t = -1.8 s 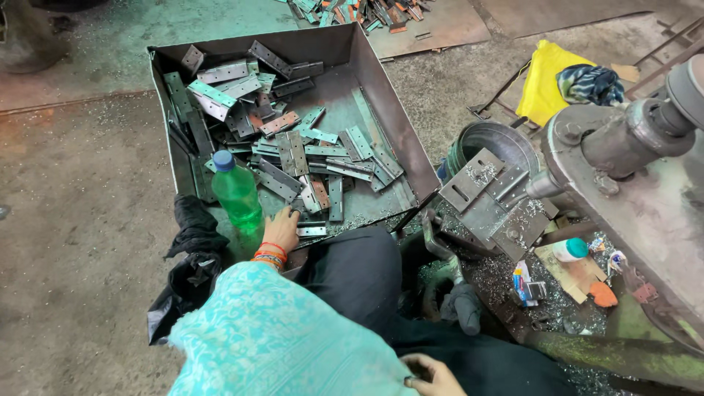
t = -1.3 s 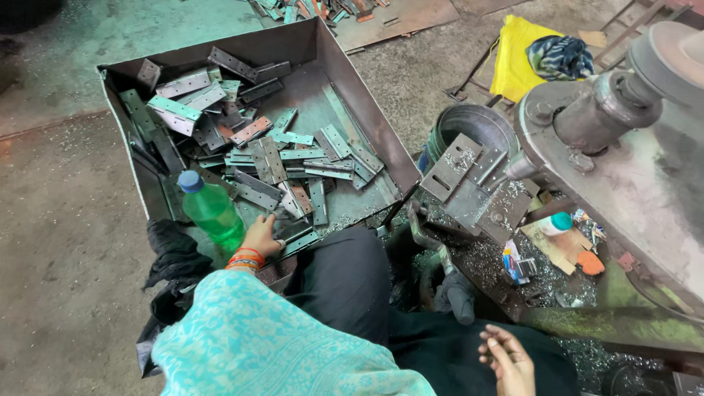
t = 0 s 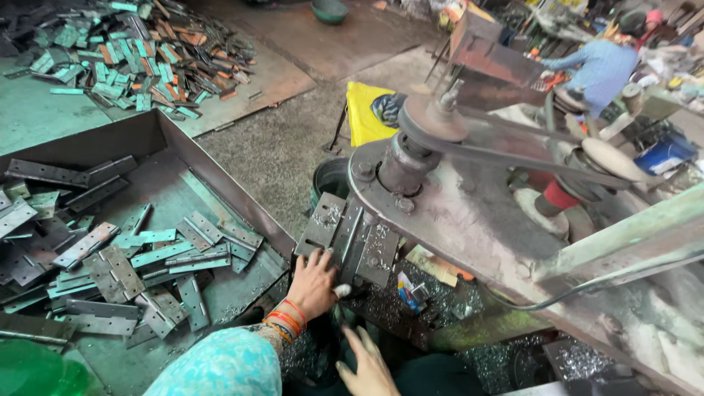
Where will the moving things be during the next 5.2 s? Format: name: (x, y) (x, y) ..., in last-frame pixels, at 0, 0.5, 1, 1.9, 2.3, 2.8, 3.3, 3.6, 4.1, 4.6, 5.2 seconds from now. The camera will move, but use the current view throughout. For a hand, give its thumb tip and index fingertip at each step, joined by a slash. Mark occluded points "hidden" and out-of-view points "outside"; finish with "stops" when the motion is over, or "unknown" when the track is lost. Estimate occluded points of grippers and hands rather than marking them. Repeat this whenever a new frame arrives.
steel butt hinge: (350, 240) (349, 237) (345, 235) (343, 235) (344, 236) (348, 236) (351, 225) (351, 219) (352, 217) (357, 228) (351, 225)
bent metal lever with dark wrapped grip: (347, 334) (334, 361) (328, 359) (326, 361) (328, 366) (330, 366) (327, 365) (334, 351) (332, 362) (335, 367) (326, 361)
left hand: (339, 291)/(328, 274) (328, 279)/(327, 264) (330, 263)/(328, 254) (335, 262)/(331, 251) (337, 265)/(333, 254) (335, 263)/(335, 255) (339, 258)/(338, 252) (341, 253)/(337, 240) (346, 247)/(343, 235) (351, 250)/(349, 238) (344, 247)/(338, 233)
right hand: (336, 367)/(345, 326) (320, 382)/(343, 335) (321, 393)/(339, 349) (315, 384)/(337, 349) (317, 383)/(338, 346) (318, 382)/(340, 344) (312, 387)/(333, 350) (325, 377)/(342, 339) (324, 382)/(342, 348) (319, 371)/(338, 335) (316, 383)/(338, 347)

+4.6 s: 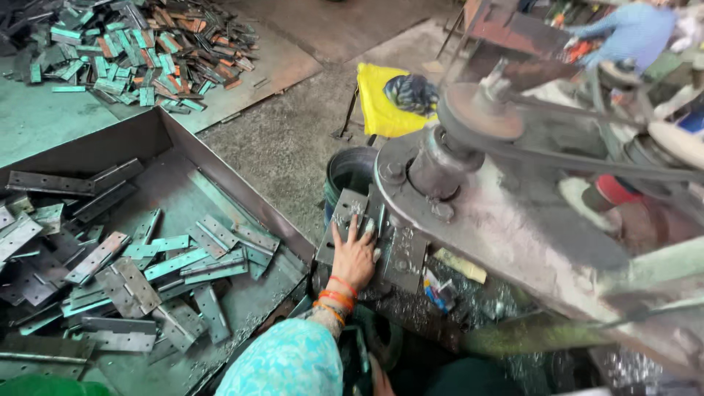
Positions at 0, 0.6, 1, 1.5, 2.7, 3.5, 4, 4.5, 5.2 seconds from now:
steel butt hinge: (380, 223) (373, 221) (377, 217) (368, 252) (369, 261) (375, 242) (376, 230) (378, 225) (375, 222)
bent metal lever with dark wrapped grip: (364, 369) (355, 363) (359, 365) (368, 345) (367, 347) (363, 357) (359, 362) (359, 365) (357, 369)
left hand: (376, 248)/(372, 234) (368, 245)/(361, 230) (370, 245)/(364, 231) (355, 293)/(351, 281) (353, 266)/(344, 243) (363, 282)/(358, 264) (371, 259)/(364, 248) (375, 249)/(369, 242) (370, 257)/(363, 244)
right hand: (347, 372)/(364, 334) (346, 385)/(365, 348) (349, 382)/(368, 344) (360, 370)/(376, 333) (373, 301)/(374, 281) (345, 394)/(360, 354) (350, 390)/(352, 366) (351, 390)/(354, 369) (347, 395)/(350, 375)

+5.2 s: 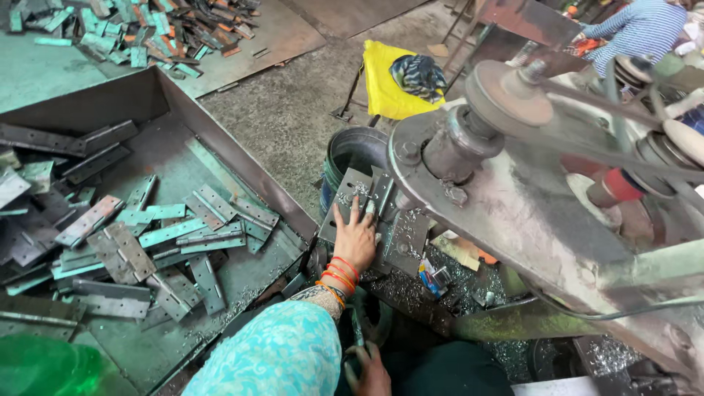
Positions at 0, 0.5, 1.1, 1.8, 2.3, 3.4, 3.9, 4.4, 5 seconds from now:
steel butt hinge: (174, 294) (174, 294) (168, 288) (204, 267) (376, 217) (378, 205) (373, 217) (377, 203) (374, 208)
bent metal lever with dark wrapped grip: (359, 342) (371, 333) (379, 321) (365, 316) (366, 323) (358, 334) (355, 347) (361, 336) (361, 329)
left hand: (379, 235)/(371, 222) (377, 234)/(370, 221) (210, 282)/(180, 277) (221, 264)/(184, 255) (364, 281)/(375, 254) (366, 259)/(369, 242) (369, 248)/(363, 236) (374, 230)/(371, 224) (369, 244)/(365, 234)
right hand: (347, 366)/(351, 347) (357, 351)/(363, 330) (373, 342)/(375, 321) (354, 342)/(357, 325) (356, 345)/(359, 327) (342, 358)/(345, 345) (344, 365)/(346, 350) (351, 356)/(352, 338) (353, 354)/(355, 338)

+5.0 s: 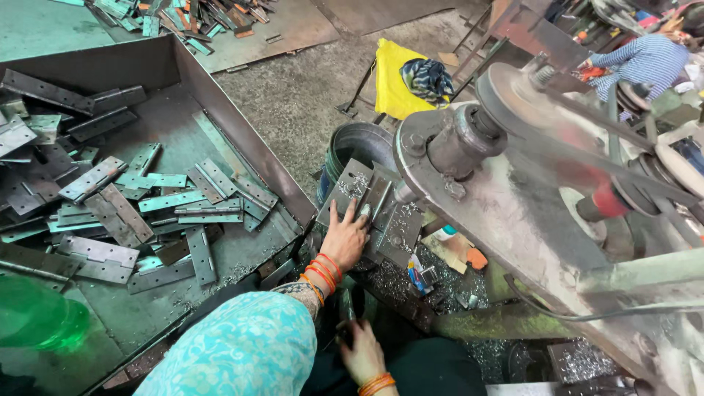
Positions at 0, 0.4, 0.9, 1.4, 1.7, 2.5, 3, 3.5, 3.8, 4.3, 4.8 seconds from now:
steel butt hinge: (381, 202) (383, 206) (385, 195) (386, 191) (387, 199) (372, 228) (373, 243) (378, 237) (373, 226) (378, 220) (380, 209)
bent metal lever with dark wrapped grip: (349, 321) (342, 335) (344, 330) (342, 332) (340, 340) (356, 312) (358, 308) (358, 308) (358, 308) (347, 330) (354, 315)
left hand: (367, 239)/(365, 229) (370, 239)/(368, 227) (374, 224)/(368, 215) (374, 225)/(368, 215) (374, 227)/(369, 214) (351, 259)/(354, 241) (362, 249)/(364, 233) (357, 228)/(353, 205) (363, 265)/(360, 241) (357, 249)/(362, 236) (366, 239)/(365, 229)
right hand: (338, 345)/(342, 330) (330, 348)/(334, 336) (329, 347)/(333, 336) (332, 344)/(336, 333) (328, 350)/(332, 338) (347, 329)/(350, 318) (368, 295)/(386, 269) (394, 270)/(401, 261) (371, 275)/(376, 254) (333, 348)/(356, 318) (343, 340)/(363, 308)

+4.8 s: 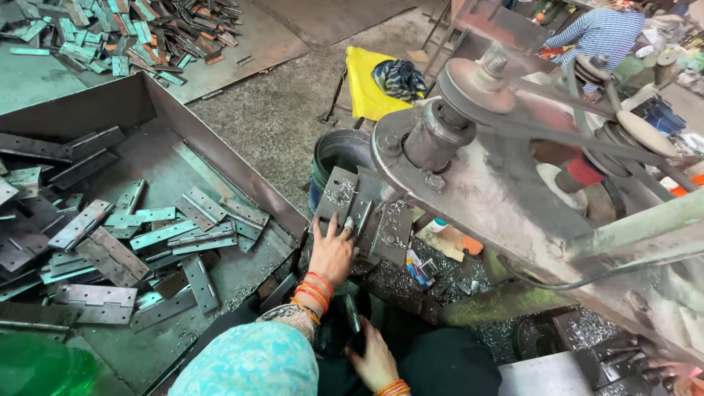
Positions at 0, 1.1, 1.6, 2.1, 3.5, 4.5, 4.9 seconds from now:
steel butt hinge: (362, 219) (364, 215) (364, 208) (364, 205) hidden hidden hidden
steel butt hinge: (200, 284) (200, 284) (200, 284) (200, 284) (185, 285) (207, 312) (263, 292)
bent metal lever with dark wrapped grip: (355, 328) (351, 345) (344, 350) (352, 341) (361, 324) (358, 327) (356, 332)
left hand: (352, 251)/(350, 241) (355, 246)/(351, 238) (358, 240)/(355, 233) (359, 241)/(353, 229) (208, 303)/(199, 279) (203, 331)/(200, 305) (197, 308)/(193, 282)
right hand: (347, 356)/(363, 319) (341, 363)/(358, 324) (332, 368)/(352, 331) (345, 367)/(360, 328) (353, 343)/(367, 306) (349, 352)/(363, 313) (348, 360)/(363, 320)

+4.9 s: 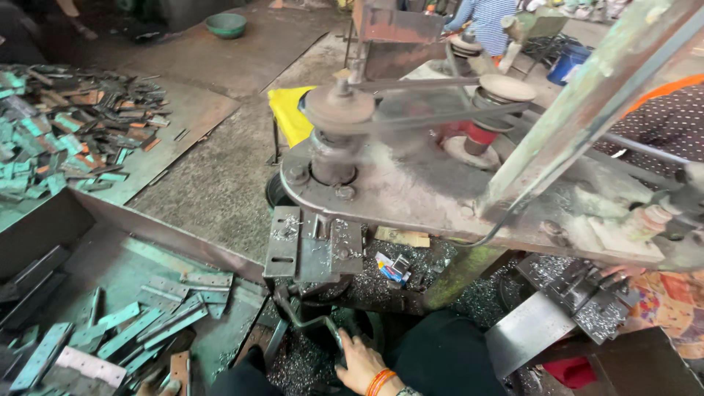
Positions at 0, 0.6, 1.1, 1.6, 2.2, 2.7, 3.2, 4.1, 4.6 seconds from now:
steel butt hinge: (225, 339) (302, 270) (308, 269) (306, 274) (315, 282) (306, 257) (305, 236) (292, 236) (293, 238)
bent metal lever with dark wrapped grip: (340, 342) hidden hidden hidden hidden hidden (346, 343) (340, 358) (341, 351)
left hand: (180, 376)/(169, 353) (305, 289)/(287, 266) (313, 292)/(294, 273) (314, 290)/(304, 267) (306, 283)/(293, 266) (318, 292)/(307, 278) (317, 280)/(312, 269) (311, 263)/(304, 257) (312, 265)/(306, 259)
right hand: (338, 371)/(344, 328) (306, 320)/(319, 278) (323, 299)/(314, 299) (325, 303)/(315, 302) (349, 293)/(340, 296) (341, 310)/(338, 291) (347, 377)/(351, 332) (334, 381)/(340, 339) (338, 372)/(343, 332)

